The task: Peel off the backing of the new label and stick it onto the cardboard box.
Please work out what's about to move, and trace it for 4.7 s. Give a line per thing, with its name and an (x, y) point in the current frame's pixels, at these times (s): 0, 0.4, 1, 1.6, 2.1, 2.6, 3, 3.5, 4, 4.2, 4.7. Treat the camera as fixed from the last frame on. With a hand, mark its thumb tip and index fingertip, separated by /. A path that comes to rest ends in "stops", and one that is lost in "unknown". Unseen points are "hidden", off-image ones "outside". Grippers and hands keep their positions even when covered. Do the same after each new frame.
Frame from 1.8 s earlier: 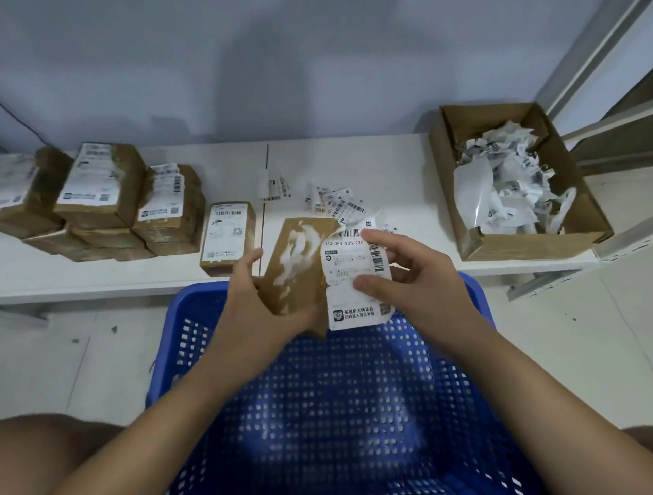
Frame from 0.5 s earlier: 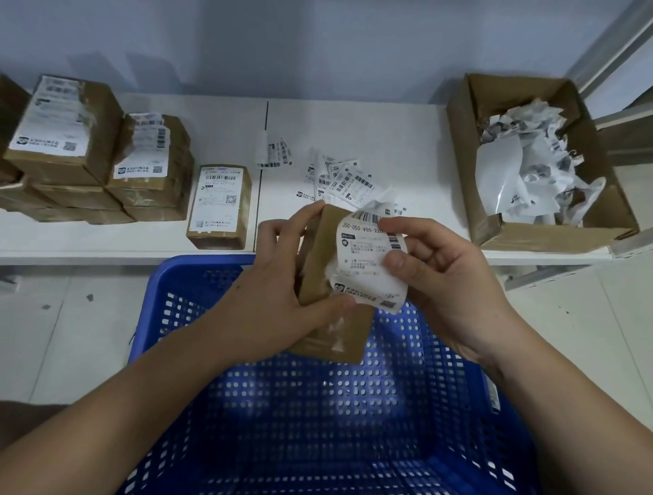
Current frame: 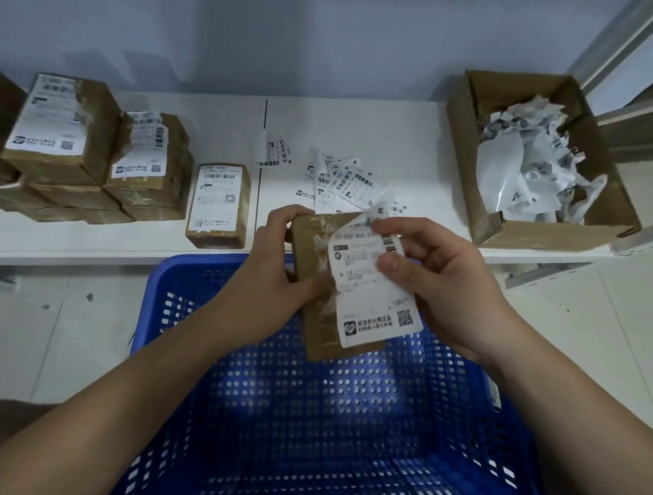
small brown cardboard box: (340, 286) (340, 285) (346, 290) (345, 290) (345, 289) (340, 278) (351, 306) (359, 319) (330, 280) (329, 282) (355, 251)
white shipping label: (372, 283) (362, 292) (357, 293) (358, 293) (355, 291) (346, 276) (359, 310) (366, 320) (331, 275) (328, 278) (355, 244)
left hand: (343, 272)/(321, 212) (326, 240)/(327, 217) (319, 240)/(335, 222) (311, 233)/(332, 220) (306, 229)/(330, 220) (302, 223)/(322, 211) (335, 254)/(358, 240) (350, 262)/(364, 251) (300, 208)/(312, 209) (316, 224)/(303, 199) (348, 263)/(349, 240)
right hand: (386, 261)/(376, 231) (369, 279)/(362, 236) (365, 284)/(359, 238) (367, 284)/(359, 238) (361, 278)/(355, 229) (355, 301)/(351, 227) (362, 282)/(375, 239) (375, 259)/(370, 246) (341, 307)/(347, 238) (345, 312)/(352, 240) (368, 272)/(371, 233)

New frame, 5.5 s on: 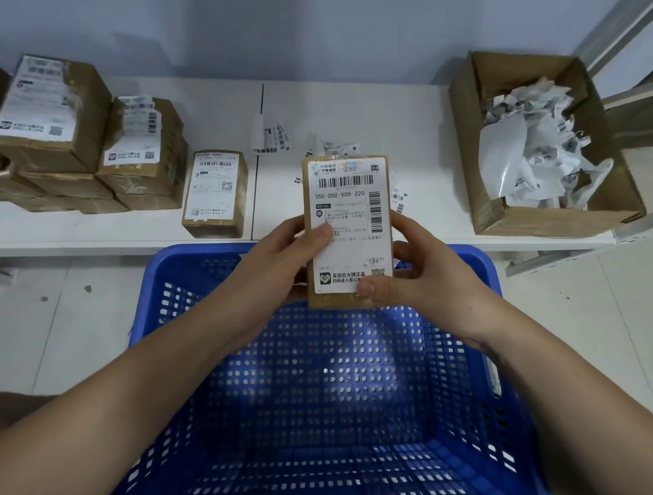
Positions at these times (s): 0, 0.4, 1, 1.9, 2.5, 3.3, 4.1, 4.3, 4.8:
small brown cardboard box: (349, 232) (354, 228) (346, 235) (371, 296) (360, 265) (336, 231) (343, 248) (348, 262) (357, 273)
white shipping label: (350, 226) (356, 218) (345, 228) (373, 290) (363, 260) (338, 226) (347, 245) (352, 259) (362, 269)
small labeled cardboard box: (215, 193) (215, 193) (215, 193) (215, 193) (215, 193) (215, 193) (207, 187) (214, 180) (208, 194)
left hand: (335, 230)/(339, 220) (357, 282)/(349, 210) (315, 219)/(332, 228) (345, 279)/(348, 268) (331, 249)/(334, 250) (343, 324)/(322, 230) (249, 216)/(190, 179) (251, 196)/(184, 173) (241, 207)/(178, 192)
right hand: (358, 288)/(368, 209) (362, 280)/(371, 210) (371, 283)/(360, 219) (386, 236)/(402, 237) (360, 264)/(392, 186) (365, 276)/(359, 218) (309, 305)/(352, 211) (316, 309)/(356, 221) (337, 334)/(384, 248)

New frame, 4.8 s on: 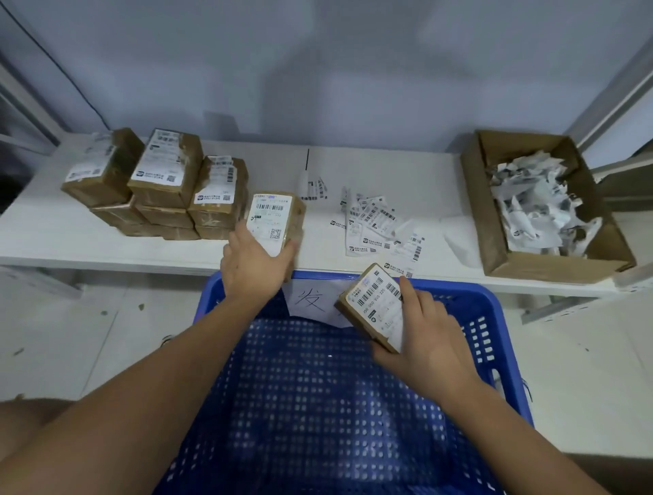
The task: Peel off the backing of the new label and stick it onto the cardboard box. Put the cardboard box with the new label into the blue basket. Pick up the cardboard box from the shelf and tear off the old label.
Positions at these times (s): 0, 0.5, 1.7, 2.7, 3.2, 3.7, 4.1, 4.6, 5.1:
small brown cardboard box: (377, 309) (422, 360) (424, 351) (427, 357) stops
white shipping label: (383, 306) (420, 351) (422, 357) (427, 356) stops
small labeled cardboard box: (273, 227) (339, 347) (393, 349) (393, 354) stops
cardboard box with label residue: (103, 167) (103, 167) (103, 167) (103, 167) (103, 167) (99, 150) (175, 153) (273, 215) (354, 242)
cardboard box with torn label: (165, 167) (165, 167) (165, 167) (165, 167) (165, 167) (166, 152) (279, 188) (296, 210) (309, 228)
old torn shipping label: (91, 159) (91, 159) (91, 159) (91, 159) (91, 159) (88, 145) (162, 147) (264, 212) (347, 241)
left hand: (295, 238)/(248, 225) (359, 362)/(324, 341) (395, 350)/(377, 345) (264, 302)/(255, 264) (100, 142)/(65, 117) (117, 156)/(94, 134) (197, 168)/(164, 123) (289, 233)/(261, 192) (379, 282)/(351, 219)
right hand: (366, 340)/(406, 274) (409, 388)/(454, 336) (415, 349)/(437, 343) (297, 292)/(298, 259) (135, 161)/(174, 128) (118, 169)/(160, 131) (247, 212)/(274, 163) (289, 246)/(311, 202) (376, 264)/(394, 216)

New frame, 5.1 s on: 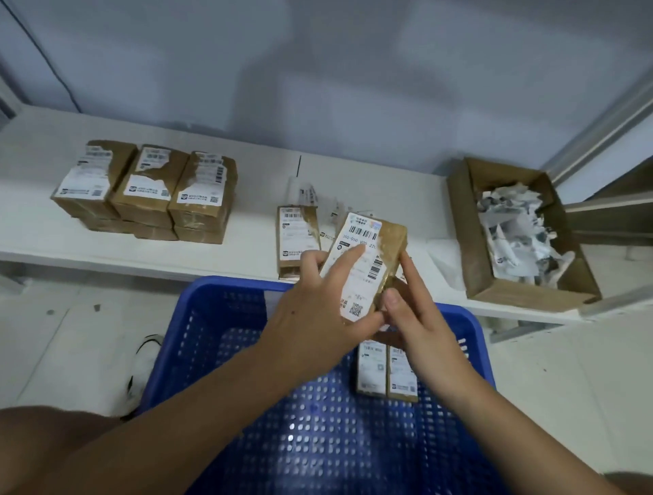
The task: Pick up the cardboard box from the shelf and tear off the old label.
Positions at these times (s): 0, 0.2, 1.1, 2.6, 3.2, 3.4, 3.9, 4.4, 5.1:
cardboard box with label residue: (362, 267) (388, 293) (383, 277) (388, 302) (385, 322) (385, 308) (389, 313) (380, 304) (370, 292)
old torn shipping label: (355, 265) (382, 288) (387, 273) (396, 303) (393, 325) (390, 315) (392, 320) (384, 312) (375, 311)
left hand: (385, 311)/(358, 241) (400, 348)/(379, 266) (372, 269)/(363, 215) (388, 304)/(392, 244) (391, 318)/(401, 259) (383, 298)/(386, 244) (392, 310)/(394, 253) (374, 268)/(380, 246) (364, 258)/(368, 236)
right hand: (386, 294)/(403, 243) (393, 313)/(419, 254) (394, 302)/(388, 257) (409, 268)/(406, 269) (406, 273)/(400, 278) (411, 274)/(406, 279) (405, 285)/(401, 249) (402, 280)/(401, 295) (398, 286)/(405, 304)

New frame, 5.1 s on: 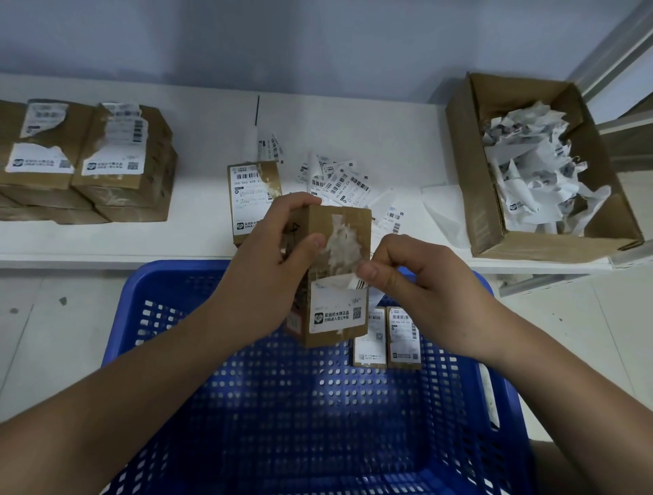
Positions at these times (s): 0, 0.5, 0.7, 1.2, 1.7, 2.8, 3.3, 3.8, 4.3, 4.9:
cardboard box with label residue: (331, 276) (346, 297) (349, 300) (351, 288) (330, 264) (337, 268) (331, 249) (328, 239) (399, 262) (467, 272)
old torn shipping label: (339, 302) (358, 307) (362, 308) (359, 300) (340, 297) (347, 296) (343, 285) (398, 277) (476, 251) (547, 204)
left hand: (319, 229)/(322, 196) (342, 252)/(348, 220) (342, 252)/(348, 220) (331, 236)/(324, 209) (314, 218)/(305, 189) (314, 220)/(309, 198) (331, 236)/(306, 176) (333, 233)/(305, 173) (411, 254)/(387, 166) (490, 263)/(470, 184)
right hand: (365, 267)/(380, 288) (357, 264)/(377, 250) (358, 265)/(372, 261) (357, 274)/(349, 258) (359, 283)/(349, 281) (355, 288)/(353, 275) (353, 284)/(352, 273) (418, 269)/(421, 234) (530, 237)/(535, 237) (570, 202)/(586, 201)

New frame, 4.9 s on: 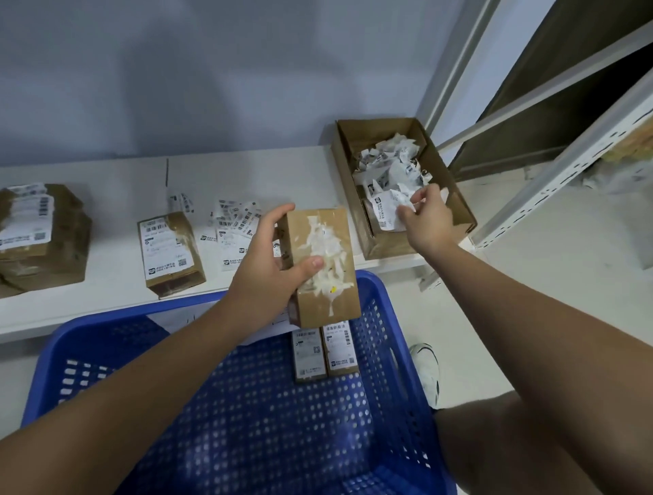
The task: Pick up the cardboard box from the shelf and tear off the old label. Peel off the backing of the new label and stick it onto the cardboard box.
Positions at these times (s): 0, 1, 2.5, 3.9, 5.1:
cardboard box with label residue: (319, 267) (240, 288) (155, 251) (167, 249) (167, 249)
shipping label with backing paper: hidden (220, 222) (220, 222) (253, 229) (193, 296)
left hand: (319, 256)/(295, 204) (239, 277)/(198, 230) (125, 297)/(117, 265) (240, 225)/(237, 204) (195, 316)/(177, 317)
right hand: (403, 204)/(413, 202) (237, 322)/(252, 253) (140, 283)/(179, 226) (272, 253)/(274, 229) (224, 294)/(247, 292)

